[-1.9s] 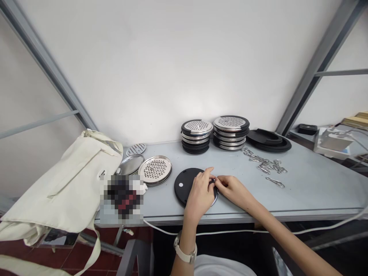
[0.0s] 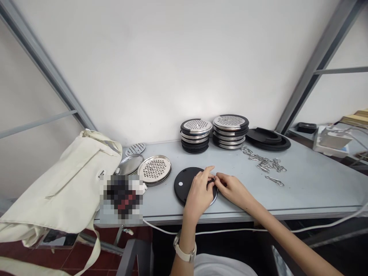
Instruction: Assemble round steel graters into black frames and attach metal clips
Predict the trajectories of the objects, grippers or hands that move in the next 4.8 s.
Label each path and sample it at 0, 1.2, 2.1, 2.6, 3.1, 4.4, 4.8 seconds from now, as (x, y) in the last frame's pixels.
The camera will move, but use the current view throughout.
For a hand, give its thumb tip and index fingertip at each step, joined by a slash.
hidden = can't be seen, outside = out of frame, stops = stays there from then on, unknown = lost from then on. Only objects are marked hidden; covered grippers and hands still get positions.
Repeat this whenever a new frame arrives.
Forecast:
left hand: (210, 183)/(218, 168) (214, 185)/(217, 169) (214, 185)/(216, 168) (213, 185)/(216, 169) (213, 185)/(217, 167) (212, 185)/(211, 162) (212, 184)/(211, 162)

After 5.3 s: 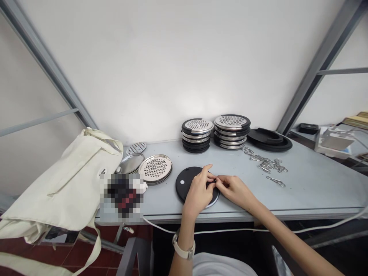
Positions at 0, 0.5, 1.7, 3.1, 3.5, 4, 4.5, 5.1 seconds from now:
round grater in black frame: (197, 188) (195, 186) (194, 187) (199, 185) (218, 173) (230, 109) (233, 116) (232, 116)
left hand: (213, 184)/(216, 166) (211, 181)/(215, 166) (207, 173)/(212, 165) (179, 179)/(181, 183) (188, 173)/(189, 167) (180, 174)/(183, 168) (180, 175)/(184, 169) (180, 176)/(184, 172)
right hand: (217, 182)/(224, 190) (219, 178)/(227, 188) (256, 162)/(254, 163) (214, 172)/(210, 172) (233, 164)/(228, 153) (246, 115)/(236, 108) (240, 121)/(233, 117) (235, 125)/(230, 117)

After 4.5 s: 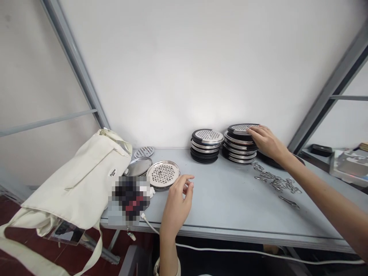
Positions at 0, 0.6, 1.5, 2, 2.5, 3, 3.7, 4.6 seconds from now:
left hand: (191, 183)/(195, 178) (191, 184)/(195, 180) (186, 183)/(189, 180) (184, 183)/(188, 180) (185, 184)/(189, 181) (186, 185)/(190, 183) (186, 187)/(191, 184) (139, 172)/(140, 168)
right hand: (252, 135)/(245, 131) (246, 139)/(242, 131) (243, 141)/(239, 132) (251, 140)/(238, 131) (241, 145)/(234, 134) (240, 145)/(237, 133) (241, 142)/(240, 131) (198, 170)/(194, 165)

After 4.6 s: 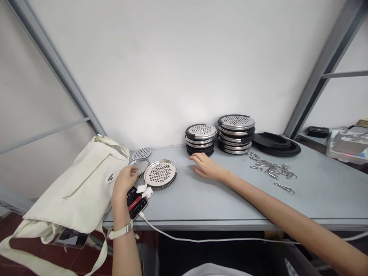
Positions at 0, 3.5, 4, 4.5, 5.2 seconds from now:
plain round steel tray: (139, 168) (199, 181) stops
perforated steel disc: (141, 154) (143, 150) (148, 139) (193, 151) (200, 178)
left hand: (137, 174)/(138, 171) (148, 152)/(146, 149) (153, 141)/(151, 139) (198, 167)/(196, 162) (207, 192)/(206, 187)

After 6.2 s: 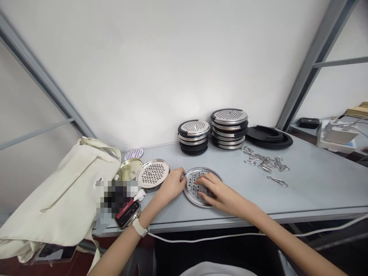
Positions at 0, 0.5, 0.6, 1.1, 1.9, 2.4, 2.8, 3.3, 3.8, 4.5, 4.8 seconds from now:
left hand: (186, 177)/(188, 177) (184, 177)/(187, 177) (184, 177)/(187, 178) (184, 178)/(187, 178) (185, 177)/(187, 177) (186, 190)/(181, 171) (208, 191)/(209, 181) (221, 213)/(213, 175) (217, 202)/(207, 171) (210, 195)/(204, 175) (213, 196)/(207, 178)
right hand: (201, 194)/(196, 188) (199, 196)/(191, 193) (199, 197)/(191, 193) (199, 202)/(189, 191) (200, 199)/(189, 187) (217, 174)/(212, 170) (218, 176)/(213, 175) (215, 174)/(211, 174) (212, 180)/(208, 174) stops

